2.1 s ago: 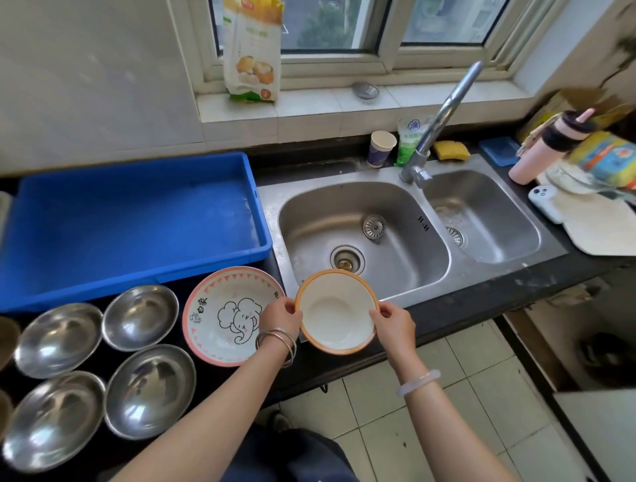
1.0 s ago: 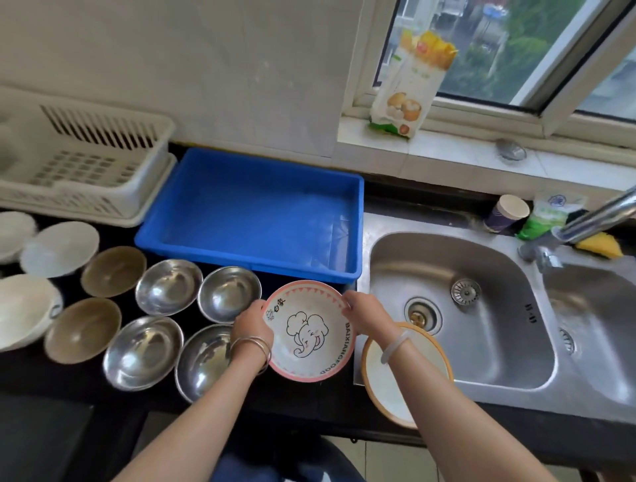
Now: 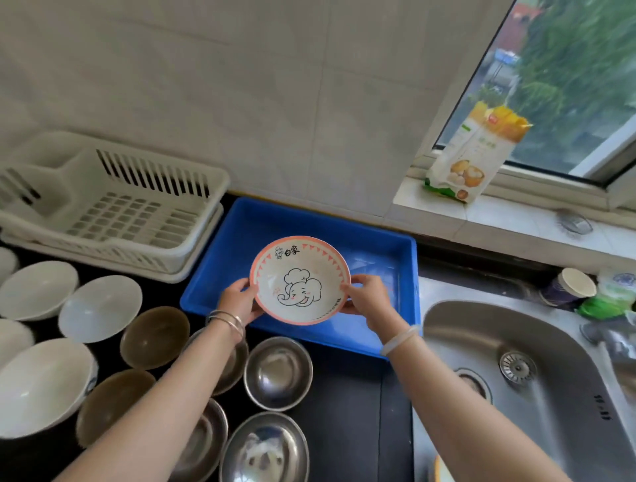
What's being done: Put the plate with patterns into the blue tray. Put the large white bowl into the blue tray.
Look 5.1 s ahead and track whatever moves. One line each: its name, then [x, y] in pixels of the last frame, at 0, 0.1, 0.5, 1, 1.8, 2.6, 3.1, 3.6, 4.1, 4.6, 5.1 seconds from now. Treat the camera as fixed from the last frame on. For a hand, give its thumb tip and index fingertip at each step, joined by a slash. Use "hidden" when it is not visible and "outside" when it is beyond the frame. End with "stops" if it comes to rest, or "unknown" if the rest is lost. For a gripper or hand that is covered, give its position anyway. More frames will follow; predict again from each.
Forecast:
pink-rimmed elephant pattern plate: [300, 280] [290, 273] [272, 272] [267, 267] [263, 241] [263, 269] stops
large white bowl with orange rim: [440, 471] [440, 471] [440, 471] [440, 471] [440, 471] [440, 471] outside [417, 382] [296, 251] [267, 235] [265, 236]
left hand: [258, 288]/[262, 279] [250, 281]/[255, 272] [236, 279]/[242, 270] [239, 288]/[239, 279] [240, 258]/[241, 253] [380, 385]/[379, 369] [444, 478]/[441, 437] [380, 368]/[377, 355] [261, 257]/[258, 247] [237, 240]/[235, 234] [237, 242]/[236, 237]
right hand: [342, 287]/[341, 281] [331, 282]/[329, 279] [309, 282]/[308, 280] [298, 280]/[291, 283] [289, 255]/[285, 259] [444, 384]/[440, 370] outside [464, 395]/[459, 383] [333, 254]/[329, 248] [302, 239]/[295, 240] [300, 239]/[291, 239]

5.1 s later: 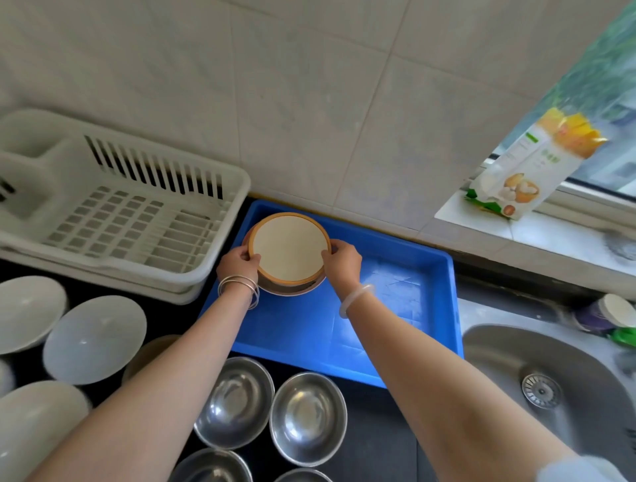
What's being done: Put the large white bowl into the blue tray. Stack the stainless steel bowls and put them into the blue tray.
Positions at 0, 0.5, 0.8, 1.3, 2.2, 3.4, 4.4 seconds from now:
stainless steel bowl: [308, 418] [308, 418] [308, 418] [318, 420] [345, 459] [374, 333] [366, 279]
stainless steel bowl: [303, 476] [303, 476] [303, 476] outside [326, 449] [368, 332] [362, 283]
left hand: [257, 256]/[254, 249] [259, 293]/[252, 281] [273, 431]/[271, 423] [268, 479]/[284, 465] [298, 436]/[297, 419] [338, 322]/[339, 313] [344, 289]/[342, 280]
right hand: [330, 256]/[319, 254] [341, 275]/[335, 268] [352, 376]/[344, 374] [348, 424]/[340, 430] [377, 448]/[376, 449] [401, 325]/[404, 327] [391, 289]/[386, 282]

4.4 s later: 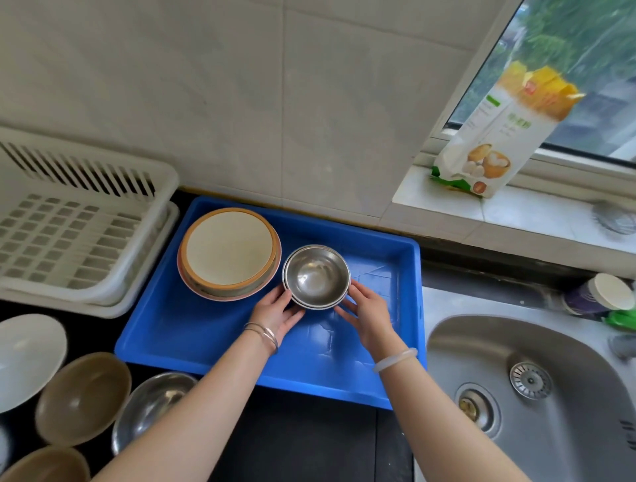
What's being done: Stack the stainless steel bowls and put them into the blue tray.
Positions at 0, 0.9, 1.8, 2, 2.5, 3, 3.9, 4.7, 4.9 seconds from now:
stainless steel bowl: [317, 276] [314, 256] [312, 281] stops
stainless steel bowl: [316, 280] [314, 262] [313, 285] stops
stainless steel bowl: [149, 409] [149, 409] [162, 424] [161, 429] outside outside [273, 334] [318, 250] [317, 252]
stainless steel bowl: hidden hidden outside outside outside outside [275, 335] [318, 254] [317, 256]
left hand: [293, 289]/[294, 279] [290, 276]/[291, 271] outside outside outside outside [233, 333]/[234, 332] [293, 262]/[292, 263] [298, 269]/[288, 260]
right hand: [346, 285]/[340, 278] [347, 270]/[337, 266] [202, 415]/[216, 391] [204, 418]/[197, 420] [202, 458]/[191, 469] [206, 479]/[206, 469] [312, 328]/[305, 326] [350, 258]/[342, 262] [345, 260]/[334, 257]

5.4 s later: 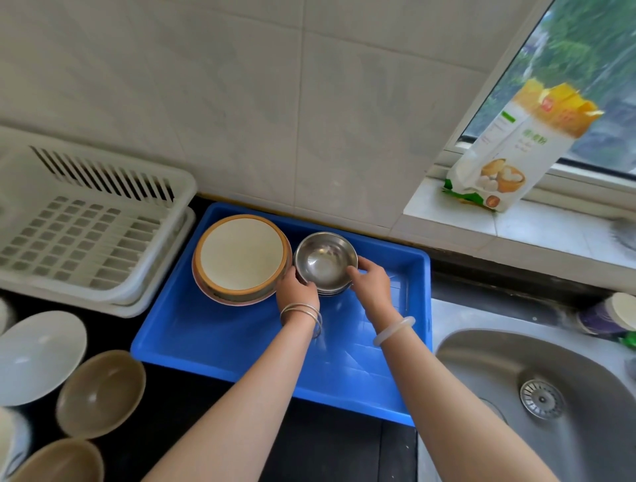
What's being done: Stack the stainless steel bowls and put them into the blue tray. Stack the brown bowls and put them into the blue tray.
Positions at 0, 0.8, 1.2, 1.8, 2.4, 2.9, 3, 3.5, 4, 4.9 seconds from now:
brown bowl: [100, 394] [100, 394] [101, 393] [51, 466] [65, 481] [112, 422] [155, 390] [360, 326] [381, 296] [384, 277]
brown bowl: [58, 463] [58, 463] [80, 472] [83, 479] [89, 469] [131, 413] [170, 383] [360, 326] [380, 300] [383, 281]
left hand: [306, 281]/[306, 271] [162, 392]/[163, 369] outside outside outside [53, 455]/[56, 435] [100, 418]/[103, 401] [332, 339]/[332, 326] [362, 311]/[371, 301] [369, 296]/[368, 284]
right hand: [350, 269]/[350, 256] [231, 374]/[221, 379] [126, 403]/[136, 402] [91, 444]/[78, 450] [87, 468]/[93, 436] [147, 414]/[143, 395] [189, 388]/[185, 370] [381, 350]/[382, 335] [391, 322]/[387, 315] [403, 295]/[396, 293]

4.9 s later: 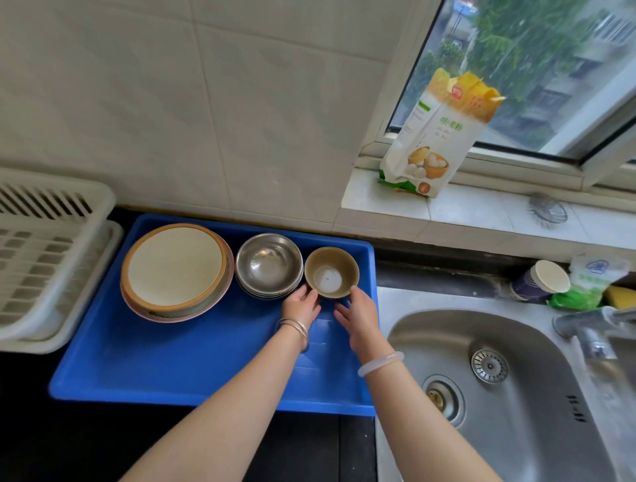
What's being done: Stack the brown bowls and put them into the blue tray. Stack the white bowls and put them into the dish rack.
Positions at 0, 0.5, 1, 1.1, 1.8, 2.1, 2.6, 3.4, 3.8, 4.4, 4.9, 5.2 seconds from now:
left hand: [317, 292]/[317, 281] [211, 350]/[216, 336] outside outside outside outside outside outside outside outside outside outside
right hand: [350, 288]/[344, 286] [266, 336]/[254, 339] outside/[16, 428] outside outside outside outside outside outside outside outside outside

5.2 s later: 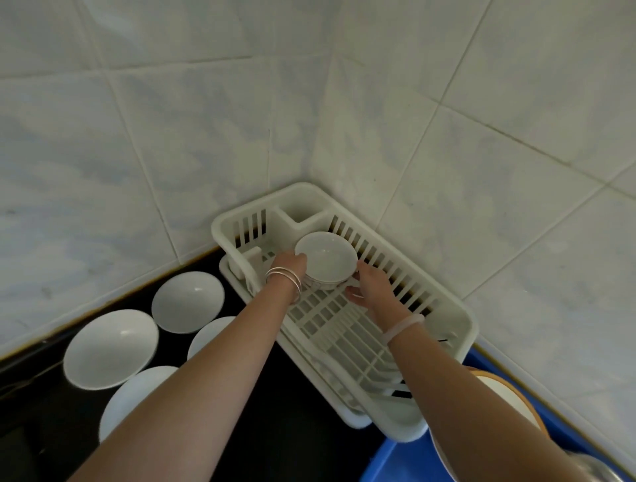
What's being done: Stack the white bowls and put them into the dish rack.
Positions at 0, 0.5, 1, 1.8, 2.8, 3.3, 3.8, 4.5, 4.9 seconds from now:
white ceramic bowl: [131, 398] [131, 398] [153, 415] [151, 432] [169, 413] [337, 299] [389, 319] [390, 320] [387, 326]
white ceramic bowl: [209, 336] [209, 336] [220, 360] [131, 427] [158, 412] [336, 296] [392, 313] [391, 313] [387, 318]
left hand: [299, 257]/[301, 260] [227, 314]/[235, 300] [114, 452]/[90, 416] [81, 442]/[111, 429] [128, 429]/[130, 397] [302, 301]/[306, 279] [365, 316]/[364, 308] [365, 320]/[367, 310] [350, 312]/[348, 302]
right hand: [358, 262]/[350, 267] [289, 297]/[276, 308] [248, 373]/[253, 366] [189, 411]/[188, 416] [200, 376]/[206, 368] [376, 278]/[366, 284] [408, 283]/[408, 301] [415, 298]/[413, 311] [393, 291]/[379, 293]

